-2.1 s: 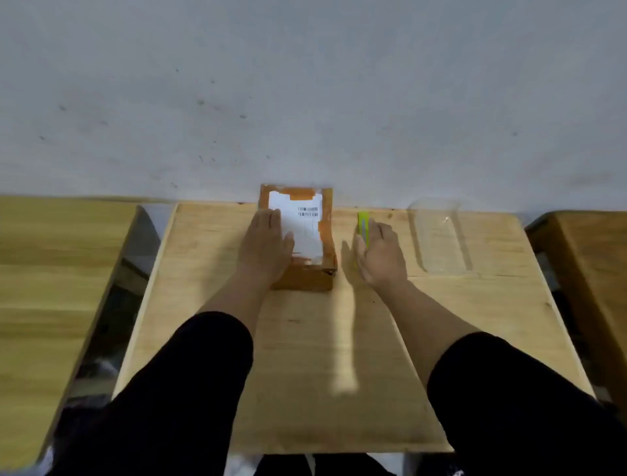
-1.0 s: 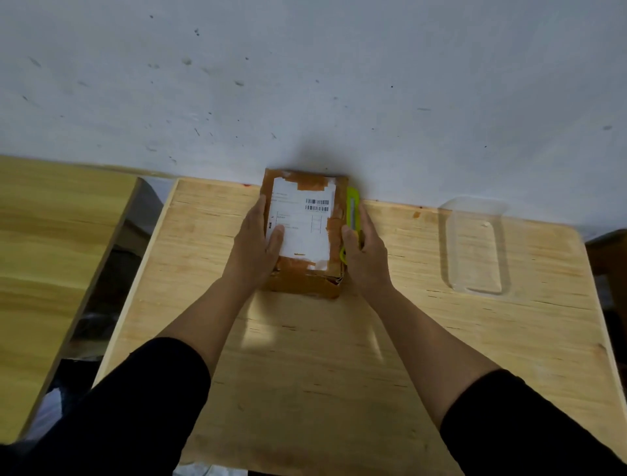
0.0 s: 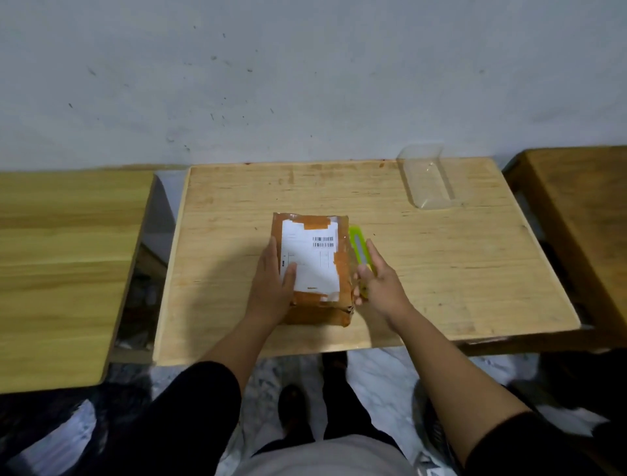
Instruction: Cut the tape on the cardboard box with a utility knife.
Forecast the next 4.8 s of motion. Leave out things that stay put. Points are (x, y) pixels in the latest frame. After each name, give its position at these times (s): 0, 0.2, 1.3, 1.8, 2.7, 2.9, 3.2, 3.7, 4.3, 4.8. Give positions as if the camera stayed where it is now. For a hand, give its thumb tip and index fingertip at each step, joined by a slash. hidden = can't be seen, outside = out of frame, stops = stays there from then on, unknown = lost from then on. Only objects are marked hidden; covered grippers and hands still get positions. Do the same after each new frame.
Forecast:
yellow-green utility knife: (362, 257) (363, 262) (327, 199) (346, 199) (339, 284) (321, 295) (317, 298) (314, 299) (324, 301) (340, 298)
left hand: (293, 261)/(273, 235) (292, 261)/(271, 234) (291, 242)/(270, 221) (288, 243)/(269, 222) (280, 258)/(270, 229) stops
right hand: (359, 267)/(367, 239) (362, 276)/(368, 244) (334, 199)/(318, 195) (353, 195)/(336, 194) (350, 286)/(330, 276) (333, 294)/(312, 285) (332, 296)/(308, 288) (345, 296)/(313, 294) (343, 299)/(316, 294) (357, 297)/(333, 291)

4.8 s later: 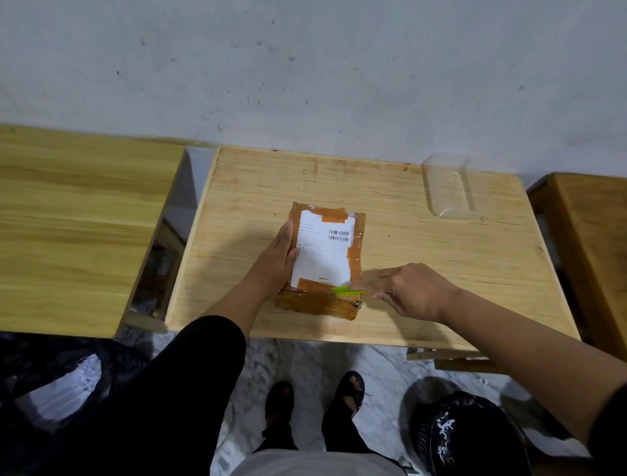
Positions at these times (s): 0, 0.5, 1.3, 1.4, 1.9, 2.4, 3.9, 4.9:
yellow-green utility knife: (350, 291) (354, 295) (364, 296) (367, 274) (382, 263) (381, 273) (363, 273) (365, 280)
right hand: (366, 291)/(344, 283) (382, 299)/(355, 290) (385, 300)/(362, 285) (384, 281)/(369, 259) (388, 266)/(385, 252) (388, 274)/(384, 260) (367, 283)/(367, 260) (365, 293)/(375, 265)

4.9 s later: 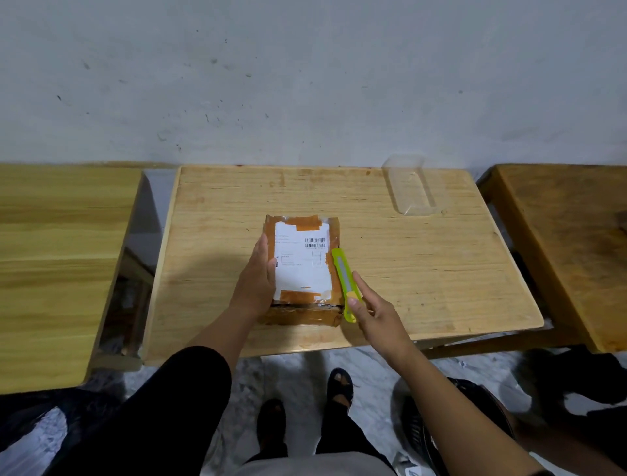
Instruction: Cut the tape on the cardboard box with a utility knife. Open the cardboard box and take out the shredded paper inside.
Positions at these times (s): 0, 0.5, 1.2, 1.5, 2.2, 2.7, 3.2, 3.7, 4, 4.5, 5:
taped cardboard box with white label: (303, 269) (304, 268) (307, 265) (309, 264) (325, 252) (325, 261) (326, 246) stops
yellow-green utility knife: (346, 284) (366, 204) (366, 185) stops
bunch of white shredded paper: hidden hidden hidden hidden hidden (321, 264) (321, 264) (323, 263) (320, 264) (323, 263) (324, 252)
left hand: (273, 257)/(263, 232) (275, 256)/(264, 231) (274, 255)/(259, 237) (298, 286)/(275, 263) (297, 264)/(277, 240) (299, 282)/(281, 251) (299, 259)/(280, 238) (333, 277)/(320, 219) (330, 267)/(315, 221) (336, 268)/(315, 228) (331, 259)/(315, 209)
right hand: (348, 296)/(353, 267) (366, 212)/(372, 199) (357, 189)/(357, 175) (323, 221)/(309, 211) (362, 272)/(371, 253) (368, 251)/(381, 234) (351, 225)/(363, 217) (331, 278)/(329, 219) (326, 275)/(322, 221) (328, 278)/(322, 226) (341, 268)/(324, 210)

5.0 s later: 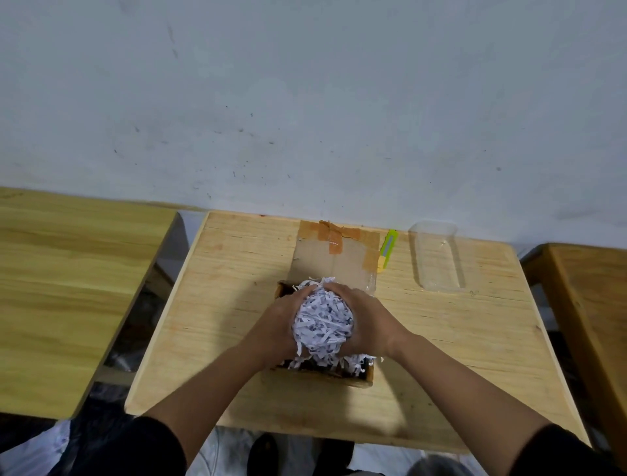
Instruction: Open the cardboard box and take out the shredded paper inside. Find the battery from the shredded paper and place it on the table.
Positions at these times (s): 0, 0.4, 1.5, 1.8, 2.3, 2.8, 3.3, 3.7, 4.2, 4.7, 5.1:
bunch of white shredded paper: (323, 323) (336, 300) (453, 349) (447, 343) (447, 346) (442, 346) (467, 347) stops
small white paper scrap: hidden hidden (282, 340) (282, 340) (282, 340) (282, 340) (282, 340) (282, 340) (280, 342) (300, 332) (362, 334)
left hand: (322, 340)/(315, 281) (327, 323)/(331, 262) (495, 376)/(468, 326) (460, 360)/(463, 307) (476, 359)/(456, 316) (443, 339)/(436, 318) (323, 350)/(315, 323) (272, 353)/(262, 329) (268, 349)/(266, 326) (269, 351)/(265, 328) (295, 350)/(290, 320)
right hand: (331, 353)/(324, 283) (340, 341)/(341, 262) (475, 380)/(478, 320) (478, 362)/(488, 316) (491, 349)/(491, 322) (509, 352)/(504, 330) (393, 345)/(390, 320) (295, 338)/(298, 317) (282, 335)/(279, 336) (306, 327)/(303, 329) (374, 334)/(369, 338)

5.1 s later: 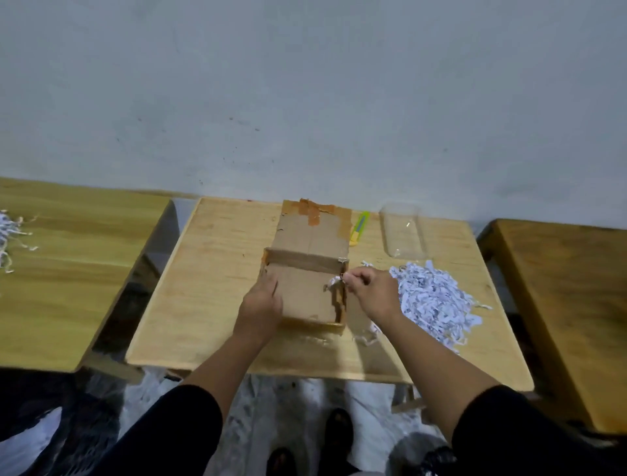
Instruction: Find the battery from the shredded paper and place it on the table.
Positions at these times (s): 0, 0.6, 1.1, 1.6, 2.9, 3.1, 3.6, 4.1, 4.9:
bunch of white shredded paper: (432, 303) (420, 304) (414, 303) (419, 304) (416, 293) (420, 290) (422, 290) (422, 290) (409, 301)
green battery on cardboard backing: hidden hidden hidden hidden (425, 293) (428, 294) (425, 300) (421, 297) (445, 285)
left hand: (279, 293)/(275, 274) (418, 310)/(417, 301) (399, 306)/(398, 298) (417, 303)/(412, 303) (410, 289)/(413, 279) (415, 291)/(411, 280) (408, 303)/(410, 285) (406, 303)/(411, 288) (406, 299)/(404, 282)
right hand: (345, 277)/(341, 280) (437, 296)/(427, 288) (454, 286)/(454, 292) (449, 301)/(440, 298) (444, 297)/(438, 296) (448, 296)/(445, 299) (452, 293)/(441, 294) (433, 303)/(427, 288) (458, 297)/(461, 281)

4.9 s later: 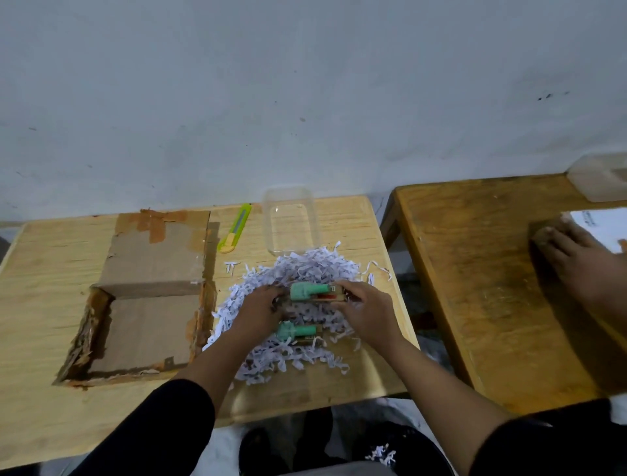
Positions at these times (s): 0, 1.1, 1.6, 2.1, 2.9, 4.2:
green battery on cardboard backing: (315, 292) (342, 217) (337, 219) stops
green battery on cardboard backing: (297, 332) (297, 332) (297, 332) (296, 332) (298, 328) (345, 222)
left hand: (286, 309)/(286, 287) (287, 308)/(288, 289) (290, 309)/(291, 294) (288, 340)/(290, 314) (279, 340)/(282, 312) (278, 336)/(282, 310)
right hand: (331, 303)/(336, 281) (348, 227)/(359, 220) (353, 250)/(352, 251) (316, 319)/(312, 307) (315, 332)/(316, 315) (353, 234)/(363, 225)

